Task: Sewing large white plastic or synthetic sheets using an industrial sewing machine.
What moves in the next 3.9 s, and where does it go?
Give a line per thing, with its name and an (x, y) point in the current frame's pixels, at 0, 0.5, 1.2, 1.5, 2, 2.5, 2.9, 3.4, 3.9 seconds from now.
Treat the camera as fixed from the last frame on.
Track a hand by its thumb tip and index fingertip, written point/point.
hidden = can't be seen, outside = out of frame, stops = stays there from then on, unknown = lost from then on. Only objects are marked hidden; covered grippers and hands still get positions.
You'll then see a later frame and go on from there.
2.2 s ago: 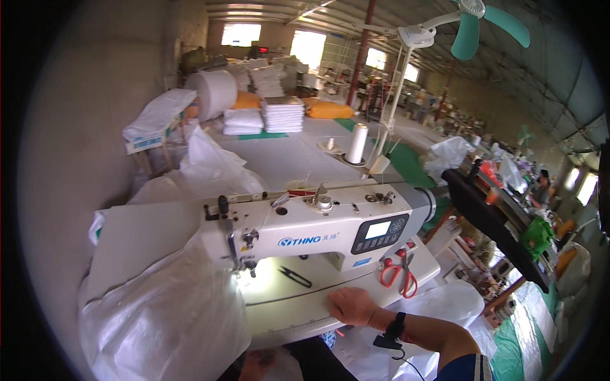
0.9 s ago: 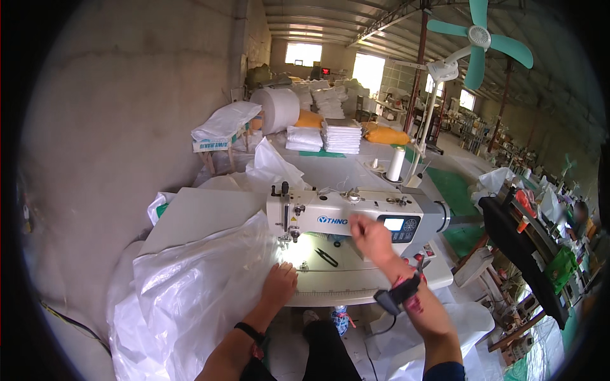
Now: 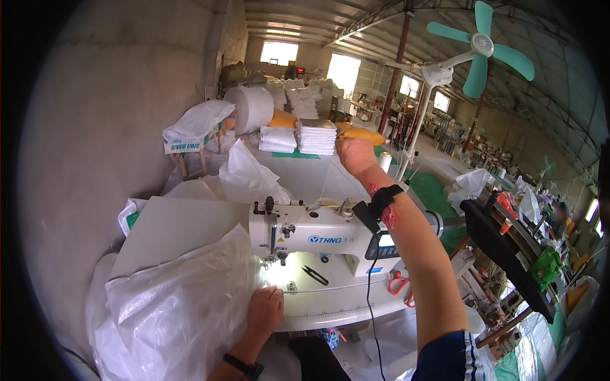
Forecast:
right hand: (342, 151)/(343, 151) (357, 171)/(359, 173) (341, 163)/(343, 155) (333, 205)/(336, 201) (339, 181)/(337, 183) (361, 140)/(361, 142) (369, 139)/(374, 137) (351, 170)/(344, 156) (357, 186)/(352, 177)

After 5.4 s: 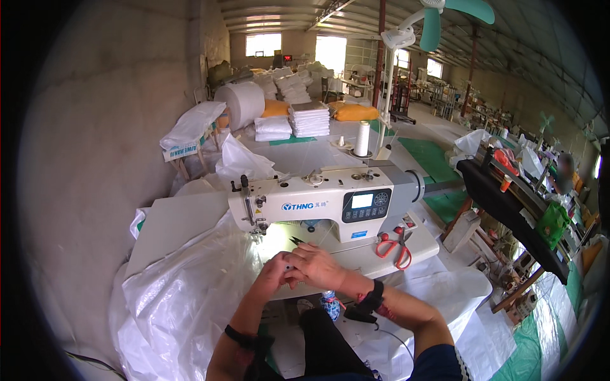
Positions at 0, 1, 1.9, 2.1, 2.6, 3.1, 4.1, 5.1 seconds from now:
black thread snips: (298, 242) (313, 266) (311, 247) (320, 248) stops
bobbin full of white thread: (289, 269) hidden (276, 270) (289, 283) (302, 286) (314, 288) (298, 314) hidden
metal bobbin case: hidden hidden hidden hidden hidden hidden (294, 308) (282, 306)
left hand: (288, 258)/(296, 262) (284, 268)/(283, 267) (276, 265)/(280, 266) (285, 274)/(291, 279) (306, 294)/(310, 298) (270, 263)/(267, 258) (293, 309)/(294, 306) (273, 307)/(289, 306)
right hand: (289, 276)/(290, 265) (314, 266)/(316, 266) (313, 259)/(312, 252) (294, 285)/(290, 285) (313, 301)/(306, 303) (318, 292)/(313, 288) (300, 320)/(297, 309) (299, 320)/(292, 324)

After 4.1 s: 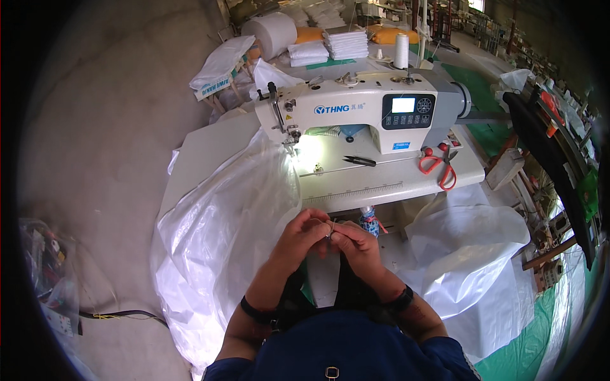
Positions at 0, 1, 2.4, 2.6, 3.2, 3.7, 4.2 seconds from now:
metal bobbin case: (327, 225) (312, 220) (338, 234) hidden hidden hidden hidden
left hand: (325, 226)/(327, 222) (302, 222)/(321, 221) (337, 242)/(337, 237) (332, 241)/(332, 242) (322, 218)/(322, 219) (315, 208)/(316, 208) (308, 210)/(308, 211)
right hand: (333, 239)/(330, 226) (330, 237)/(321, 242) (366, 189)/(365, 196) (374, 183)/(378, 185) (379, 193)/(380, 190) stops

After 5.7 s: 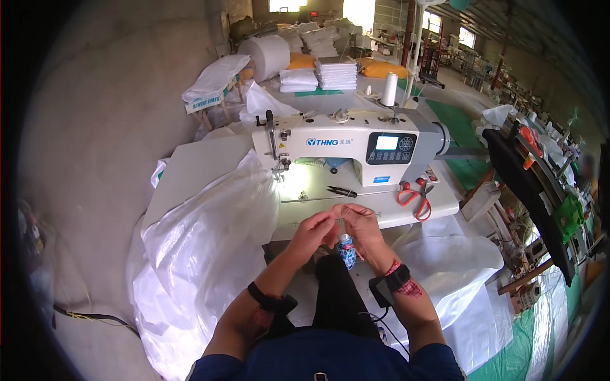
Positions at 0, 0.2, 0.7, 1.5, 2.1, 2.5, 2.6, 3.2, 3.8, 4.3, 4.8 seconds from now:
empty metal bobbin: hidden hidden hidden (345, 222) (336, 232) (336, 234) (336, 235) (335, 237) (336, 244) (340, 235) (338, 179)
left hand: (325, 222)/(331, 217) (334, 259)/(338, 256) (304, 203)/(306, 188) (339, 225)/(342, 212) (328, 237)/(330, 234) (325, 238)/(325, 238) (327, 240)/(326, 242) (327, 241)/(329, 237) (328, 250)/(334, 238) (335, 247)/(338, 232) (333, 191)/(336, 174)
right hand: (343, 206)/(340, 208) (361, 232)/(362, 217) (350, 238)/(348, 235) (351, 232)/(348, 216) (342, 241)/(344, 227) (339, 244)/(343, 229) (341, 244)/(345, 229) (338, 247)/(342, 231) (349, 232)/(350, 225) (346, 225)/(340, 218) (349, 203)/(345, 199)

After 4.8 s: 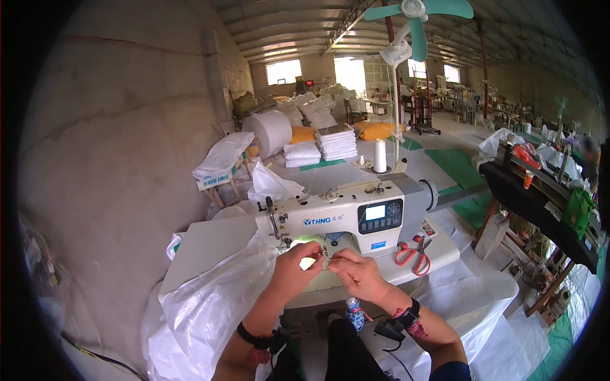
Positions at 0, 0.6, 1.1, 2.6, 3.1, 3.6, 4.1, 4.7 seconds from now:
large white plastic sheet: (212, 310) (212, 310) (212, 310) (212, 310) (212, 310) (212, 310) (212, 310) (229, 320)
empty metal bobbin: (324, 251) (350, 250) (345, 216) hidden hidden hidden hidden hidden
left hand: (322, 262)/(321, 248) (347, 262)/(348, 248) (343, 228)/(341, 217) (323, 206)/(330, 197) (332, 200)/(331, 192) (332, 193)/(331, 192) (321, 202)/(312, 184) (229, 309)/(219, 299)
right hand: (337, 270)/(332, 268) (351, 241)/(348, 237) (352, 236)/(349, 233) (342, 203)/(334, 198) (346, 192)/(340, 186) (375, 173)/(379, 177) (389, 154)/(393, 150) (297, 338)/(300, 330)

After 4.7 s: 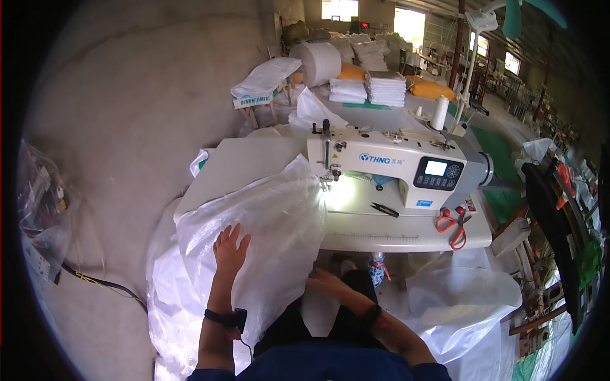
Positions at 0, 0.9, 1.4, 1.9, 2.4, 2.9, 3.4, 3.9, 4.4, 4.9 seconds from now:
large white plastic sheet: (248, 252) (239, 223) (226, 246) (230, 266) (241, 265) (237, 258) (233, 248) (236, 243) (237, 240) (237, 236)
left hand: (248, 238)/(238, 225) (237, 192)/(241, 180) (262, 220)/(257, 211) (273, 242)/(271, 233) (305, 289)/(302, 289) (312, 316)/(301, 308) (293, 318)/(290, 319) (308, 305)/(304, 303) (313, 292)/(311, 288) (261, 250)/(254, 234)
right hand: (310, 281)/(314, 272) (258, 341)/(252, 342) (278, 278)/(278, 274) (303, 295)/(299, 292) (311, 272)/(308, 274) (310, 269)/(315, 252) (312, 246)/(318, 231) (311, 248)/(320, 229) (313, 247)/(322, 230) (284, 320)/(278, 310)

